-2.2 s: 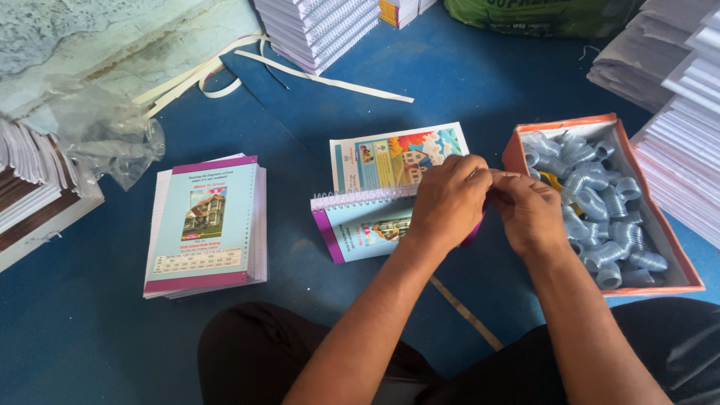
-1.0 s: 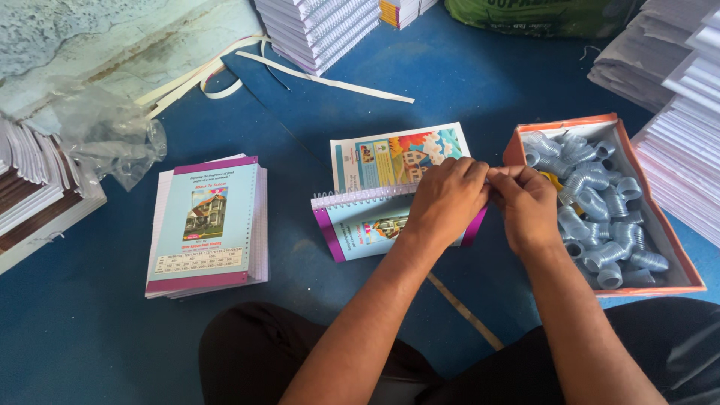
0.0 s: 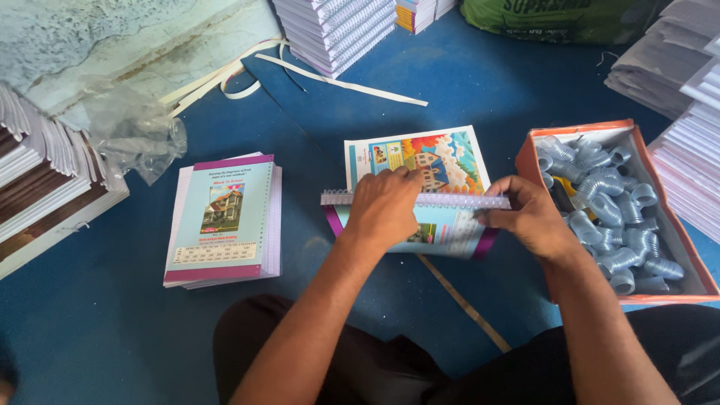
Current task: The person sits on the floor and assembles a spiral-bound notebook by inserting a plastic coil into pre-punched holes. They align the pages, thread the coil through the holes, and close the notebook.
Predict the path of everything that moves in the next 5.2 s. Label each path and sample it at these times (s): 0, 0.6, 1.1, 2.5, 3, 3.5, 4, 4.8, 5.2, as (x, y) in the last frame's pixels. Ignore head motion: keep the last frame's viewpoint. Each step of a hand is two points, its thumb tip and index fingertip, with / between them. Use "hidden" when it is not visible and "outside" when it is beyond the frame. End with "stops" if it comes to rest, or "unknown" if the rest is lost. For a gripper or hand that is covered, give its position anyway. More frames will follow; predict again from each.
purple spiral-bound notebook: (422, 219) (412, 224) (394, 208) (420, 222) (417, 214) (396, 210) (394, 209) (395, 211) (401, 213)
left hand: (402, 203)/(413, 183) (400, 186)/(421, 180) (393, 193)/(406, 198) (417, 194)/(453, 190) (445, 198)/(438, 176) (491, 186)/(483, 168) (490, 182)/(494, 167) (492, 176)/(493, 167) (494, 189)/(497, 181)
right hand: (483, 219)/(484, 199) (491, 217)/(466, 193) (451, 215)/(476, 134) (469, 218)/(473, 199) (481, 211)/(482, 178) (508, 182)/(498, 185) (510, 182)/(500, 181) (508, 182)/(496, 183) (509, 178)/(495, 177)

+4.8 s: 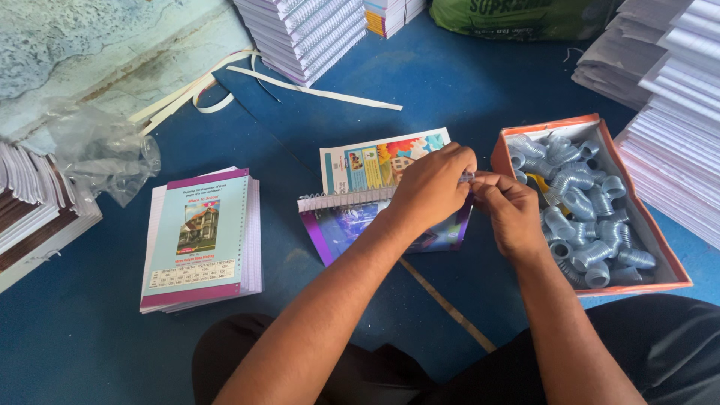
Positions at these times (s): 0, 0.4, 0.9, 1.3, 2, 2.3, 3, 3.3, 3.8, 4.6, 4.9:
purple spiral-bound notebook: (371, 220) (378, 222) (377, 223) (372, 222) (371, 221) (399, 227) (400, 196) (401, 207) (398, 225) (377, 222) (366, 236)
left hand: (465, 181)/(465, 171) (468, 194)/(470, 186) (461, 196)/(467, 177) (464, 188)/(466, 171) (456, 194)/(458, 158) (420, 194)/(426, 178) (367, 173)/(361, 151) (343, 207)/(338, 184) (351, 245)/(345, 216) (318, 225)/(328, 215) (309, 234)/(326, 213)
right hand: (483, 185)/(471, 186) (484, 181)/(470, 180) (488, 180)/(475, 178) (482, 176)/(475, 178) (474, 196)/(464, 173) (454, 208)/(454, 187) (458, 204)/(463, 157) (437, 205)/(445, 173) (432, 229)/(435, 199) (410, 234)/(400, 196) (384, 258)/(370, 214)

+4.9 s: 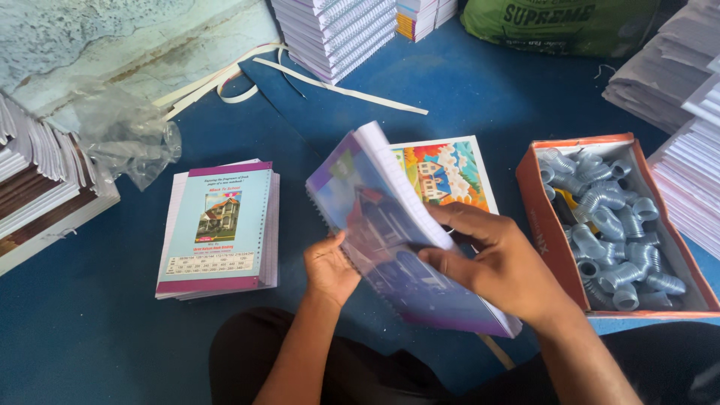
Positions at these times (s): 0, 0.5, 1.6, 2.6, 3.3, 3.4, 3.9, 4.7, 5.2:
purple spiral-bound notebook: (399, 239) (396, 231) (392, 194) (297, 202) (374, 142) (379, 126) (379, 124) (383, 133) (379, 128)
left hand: (337, 233)/(352, 213) (341, 228)/(353, 214) (371, 218)/(377, 201) (244, 224)/(320, 177) (325, 147)/(333, 143) (328, 134)/(333, 130) (340, 139)/(336, 138) (341, 149)/(338, 146) (339, 146)/(335, 144)
right hand: (429, 262)/(415, 216) (413, 243)/(429, 205) (457, 183)/(448, 162) (488, 205)/(477, 172) (507, 111)/(485, 111) (501, 93)/(488, 98) (474, 118)/(469, 104) (463, 133)/(465, 111) (460, 125)/(465, 102)

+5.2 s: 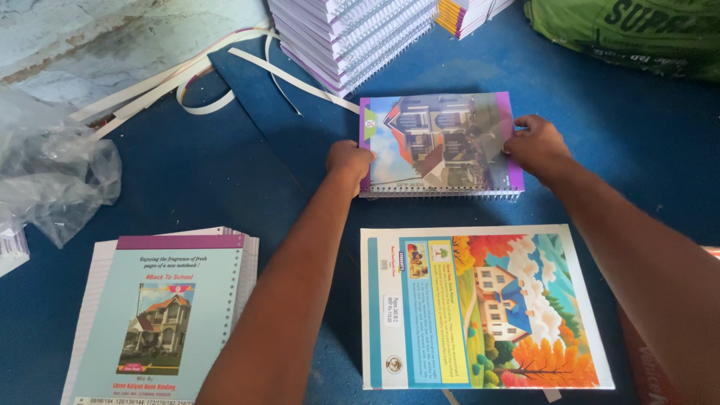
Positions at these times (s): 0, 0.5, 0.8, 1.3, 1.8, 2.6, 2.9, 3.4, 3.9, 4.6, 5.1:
unbound punched notebook with blue and purple covers: (158, 331) (158, 331) (158, 331) (158, 331) (158, 331) (158, 331) (158, 331) (158, 331) (258, 237) (257, 241) (226, 241)
left hand: (377, 154)/(373, 151) (377, 154)/(352, 146) (375, 151)/(346, 144) (383, 176)/(386, 174) (342, 206)/(343, 204) (297, 230)/(269, 211) (308, 253)/(274, 213) (297, 259)/(278, 211) (295, 259)/(275, 213) (289, 252)/(272, 215) (290, 250)/(259, 194)
right hand: (507, 147)/(515, 123) (502, 143)/(507, 129) (494, 137)/(498, 116) (468, 183)/(464, 168) (460, 214)/(462, 204) (458, 222)/(457, 207) (458, 223)/(455, 208) (456, 225)/(454, 211) (455, 226)/(455, 213) (457, 215)/(456, 201) (308, 226)/(307, 234)

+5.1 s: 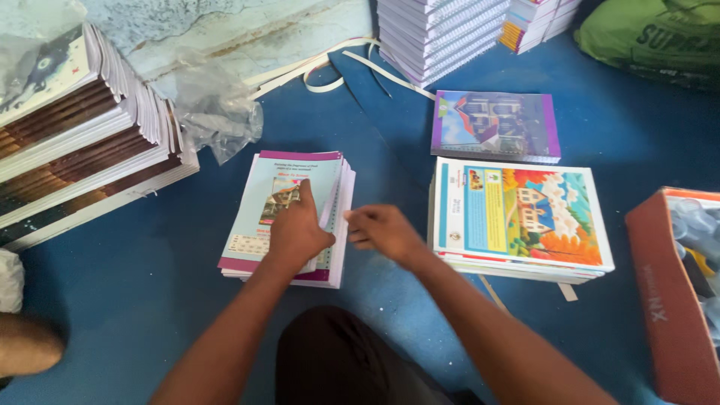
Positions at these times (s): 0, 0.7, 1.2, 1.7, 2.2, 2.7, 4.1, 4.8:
unbound punched notebook with blue and purple covers: (283, 209) (271, 202) (262, 192) (251, 186) (239, 153) (412, 142) (629, 329) (632, 322)
left hand: (329, 238)/(301, 179) (341, 243)/(320, 210) (338, 195)/(318, 178) (306, 174)/(303, 169) (276, 134)/(247, 123) (380, 82)/(347, 92) (487, 285)/(466, 241) (495, 276)/(475, 247)
right hand: (348, 214)/(346, 223) (328, 219)/(329, 223) (339, 207)/(320, 207) (331, 203)/(299, 200) (358, 171)/(334, 166) (459, 144)/(437, 132) (577, 302)/(607, 264) (589, 292)/(614, 265)

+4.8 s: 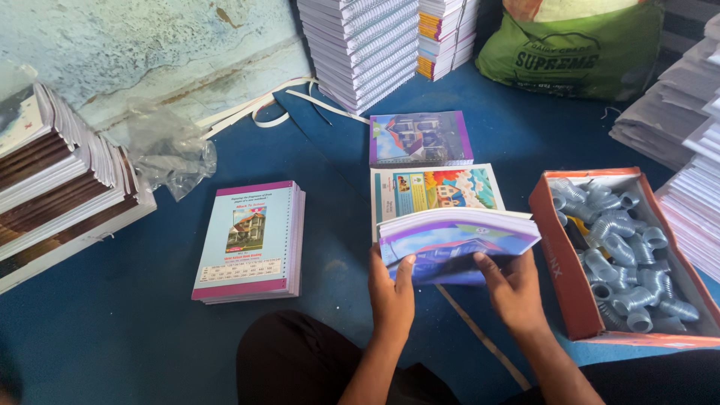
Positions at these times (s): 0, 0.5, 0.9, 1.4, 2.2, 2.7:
left hand: (409, 257)/(393, 237) (414, 259)/(392, 234) (413, 256)/(392, 237) (421, 253)/(398, 232) (416, 254)/(387, 226) (406, 245)/(386, 219)

